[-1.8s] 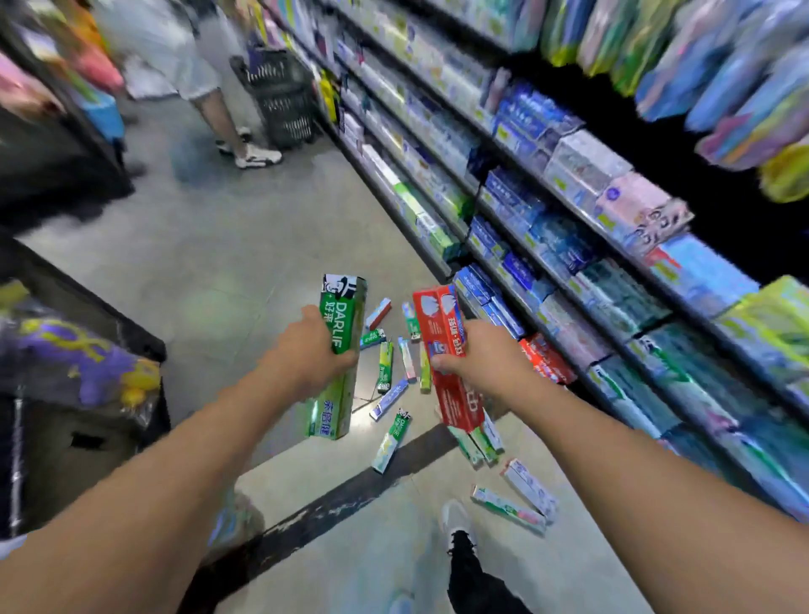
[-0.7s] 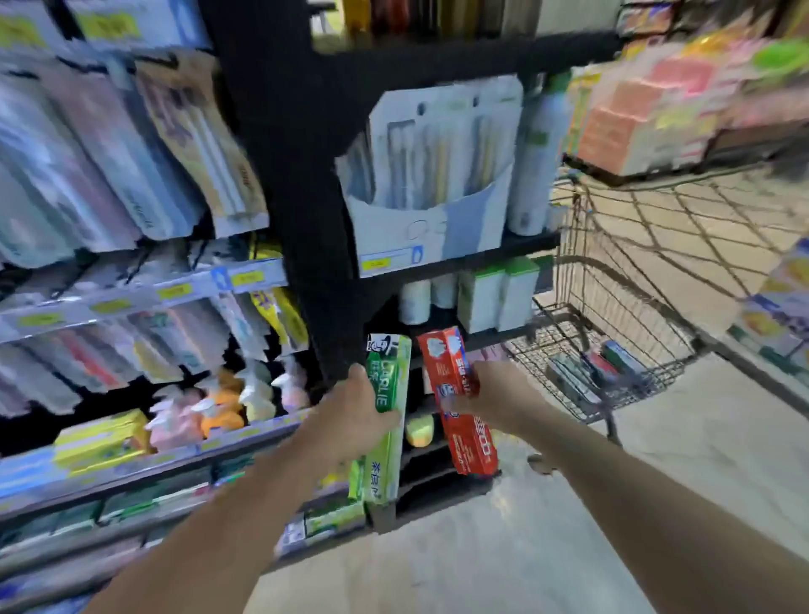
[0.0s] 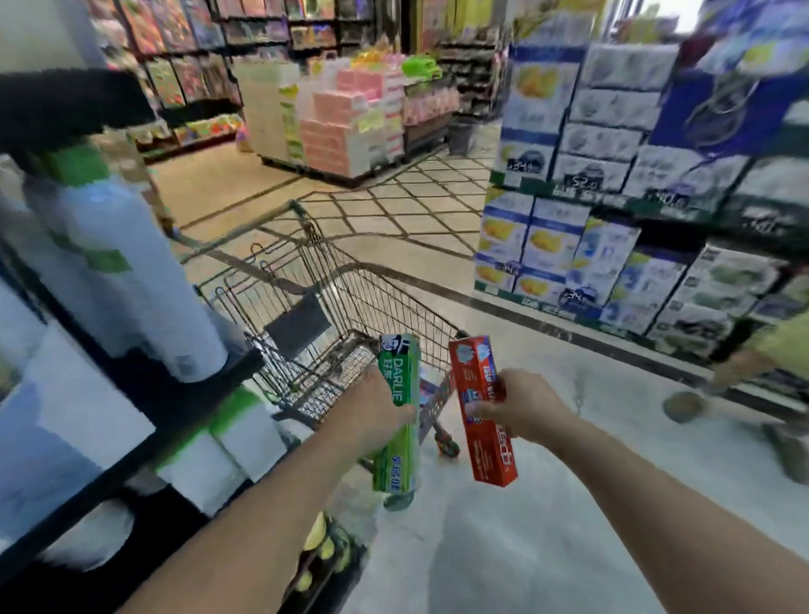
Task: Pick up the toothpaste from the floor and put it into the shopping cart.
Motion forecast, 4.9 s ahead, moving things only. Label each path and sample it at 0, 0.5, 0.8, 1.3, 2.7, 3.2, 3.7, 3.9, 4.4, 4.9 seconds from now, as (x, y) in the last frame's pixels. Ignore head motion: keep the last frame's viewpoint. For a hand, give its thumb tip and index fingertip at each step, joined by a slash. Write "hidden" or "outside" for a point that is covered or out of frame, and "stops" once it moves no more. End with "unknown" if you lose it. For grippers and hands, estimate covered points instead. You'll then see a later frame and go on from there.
green Darlie toothpaste box: (397, 415) (427, 332) (391, 324) (388, 382) (406, 383) (406, 383) hidden hidden hidden hidden
red toothpaste box: (483, 410) (499, 330) (451, 316) (407, 355) (414, 375) (414, 375) hidden hidden hidden hidden
left hand: (414, 404)/(381, 384) (436, 327)/(413, 316) (398, 321)/(374, 318) (390, 372)/(361, 383) (369, 278)/(328, 304) (386, 335)/(339, 381) outside unknown
right hand: (459, 408)/(482, 398) (479, 330)/(494, 325) (440, 320)/(447, 315) (400, 358)/(402, 355) (380, 280)/(365, 277) (400, 308)/(347, 299) outside outside unknown

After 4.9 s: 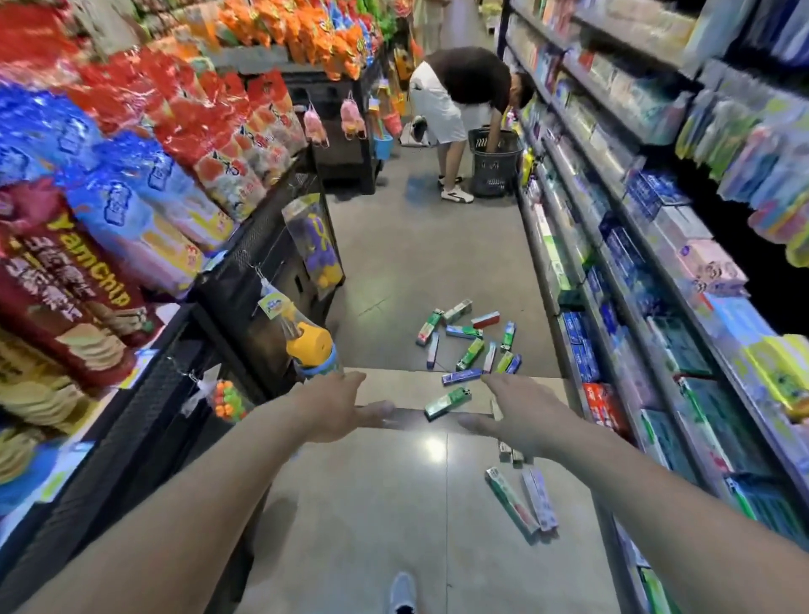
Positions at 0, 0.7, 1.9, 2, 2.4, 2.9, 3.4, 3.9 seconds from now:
green and light blue Darlie toothpaste box: (447, 403) (447, 403) (453, 398) (452, 398) (449, 366) (456, 251) (457, 191) (559, 246)
green and pink Darlie toothpaste box: (502, 443) (502, 443) (500, 428) (498, 429) (501, 386) (507, 280) (504, 229) (607, 314)
left hand: (393, 405)/(363, 380) (456, 286)/(442, 279) (456, 407)/(449, 396) (451, 402)/(449, 396) (454, 369)/(447, 360) (461, 254)/(454, 245) (463, 199)/(458, 189) (562, 262)/(564, 243)
right hand: (455, 416)/(477, 376) (492, 299)/(515, 297) (491, 420)/(501, 412) (492, 423)/(501, 413) (497, 381)/(505, 373) (496, 272)/(517, 269) (491, 222)/(520, 219) (598, 292)/(644, 303)

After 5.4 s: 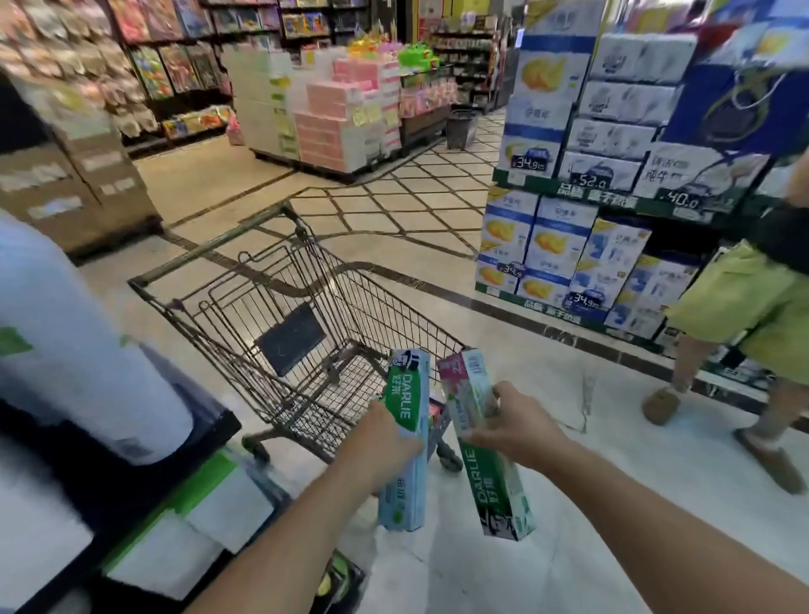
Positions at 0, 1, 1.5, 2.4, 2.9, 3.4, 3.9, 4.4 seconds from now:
green and light blue Darlie toothpaste box: (404, 439) (379, 414) (381, 436) (386, 435) (386, 435) hidden hidden hidden
green and pink Darlie toothpaste box: (484, 444) (401, 398) (389, 414) (398, 419) (398, 419) hidden hidden hidden
left hand: (420, 440)/(396, 424) (382, 413)/(354, 433) (385, 445)/(377, 454) (343, 331)/(297, 350) (313, 586)/outside unknown
right hand: (454, 437)/(483, 404) (390, 404)/(394, 388) (385, 424)/(389, 413) (353, 309)/(328, 294) (331, 532)/(251, 484) unknown

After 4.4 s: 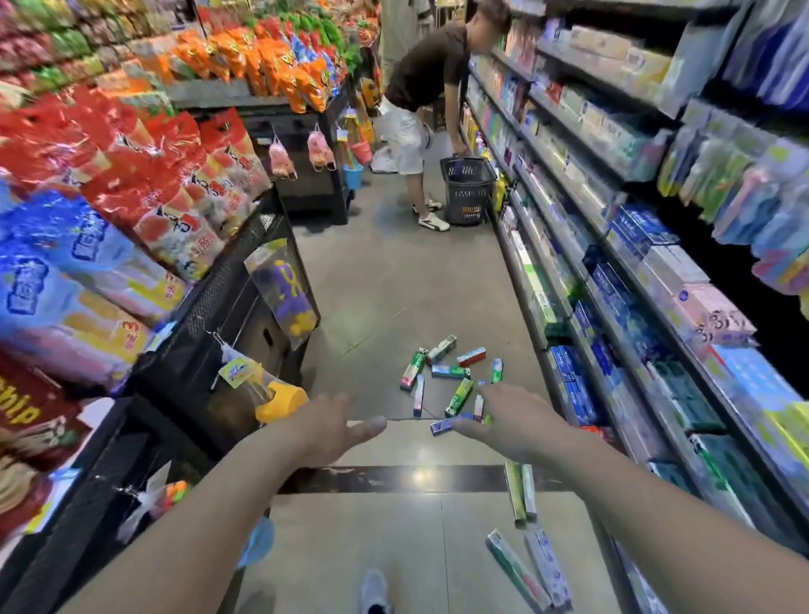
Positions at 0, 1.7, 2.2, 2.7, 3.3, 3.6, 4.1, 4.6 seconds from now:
blue, green and pink toothpaste box: (418, 394) (418, 394) (418, 394) (423, 374) (440, 260) (454, 226) (500, 211) (626, 278)
dark blue toothpaste box: (449, 424) (449, 424) (451, 425) (460, 401) (485, 274) (499, 241) (544, 229) (652, 326)
left hand: (380, 421)/(356, 398) (434, 356)/(424, 358) (427, 396)/(420, 393) (426, 372)/(420, 369) (442, 254)/(436, 251) (455, 222)/(450, 216) (497, 207)/(498, 204) (616, 277)/(629, 267)
right hand: (451, 419)/(480, 396) (455, 365)/(464, 369) (449, 413)/(463, 425) (455, 394)/(471, 396) (480, 268)/(494, 266) (493, 236)/(509, 231) (534, 222)/(561, 220) (640, 307)/(689, 324)

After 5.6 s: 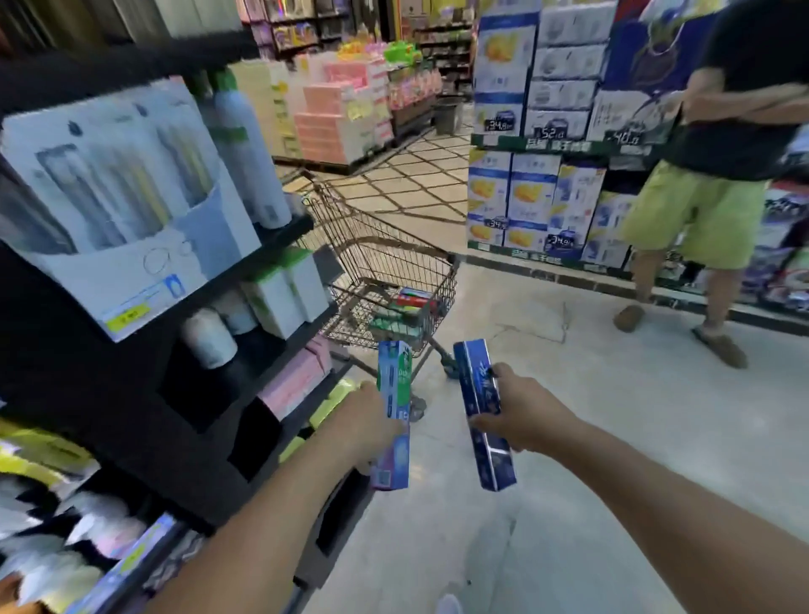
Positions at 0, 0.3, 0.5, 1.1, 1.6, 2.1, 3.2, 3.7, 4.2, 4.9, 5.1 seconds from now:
blue, green and pink toothpaste box: (393, 415) (415, 308) (431, 272) (418, 218) (384, 245) (401, 292) (411, 223) hidden hidden hidden hidden
dark blue toothpaste box: (484, 414) (492, 320) (498, 288) (469, 230) (416, 238) (415, 289) (417, 216) hidden hidden hidden hidden
left hand: (400, 423)/(384, 403) (425, 318)/(409, 308) (438, 282)/(423, 275) (420, 234)/(408, 232) (392, 252)/(376, 260) (406, 291)/(388, 304) (369, 216)/(363, 238) (421, 351)/(401, 398) outside unknown
right hand: (469, 420)/(488, 376) (477, 318)/(498, 290) (484, 285)/(503, 261) (461, 231)/(467, 216) (412, 240)/(415, 231) (409, 288)/(410, 282) (367, 212)/(357, 218) (408, 317)/(374, 328) outside unknown

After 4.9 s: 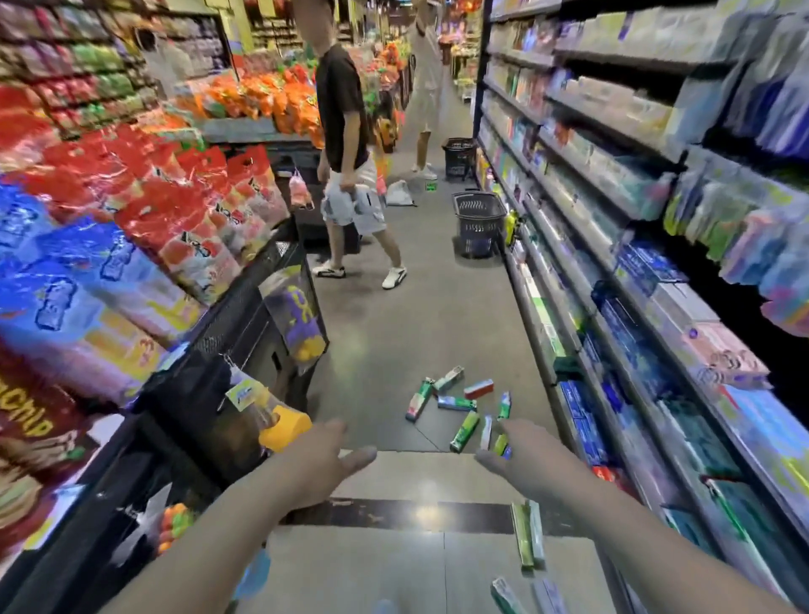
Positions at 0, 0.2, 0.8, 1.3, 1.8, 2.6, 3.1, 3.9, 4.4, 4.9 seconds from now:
green and pink Darlie toothpaste box: (420, 399) (420, 399) (420, 399) (420, 399) (421, 396) (414, 395) (441, 293) (529, 252) (689, 379) outside
lime green Darlie toothpaste box: (465, 430) (465, 430) (465, 430) (465, 430) (464, 429) (471, 432) (491, 322) (569, 299) (730, 514) outside
left hand: (372, 448)/(346, 435) (366, 367)/(352, 356) (427, 272)/(414, 271) (442, 284)/(430, 286) (430, 384)/(422, 380) (423, 386)/(416, 378) (449, 276)/(442, 268) (523, 231)/(527, 222) (664, 352)/(685, 324) outside
right hand: (474, 448)/(495, 437) (447, 369)/(467, 364) (467, 284)/(482, 291) (469, 295)/(481, 300) (457, 395)/(464, 397) (465, 406)/(481, 396) (480, 286)/(493, 281) (547, 249)/(573, 248) (684, 400)/(748, 428) unknown

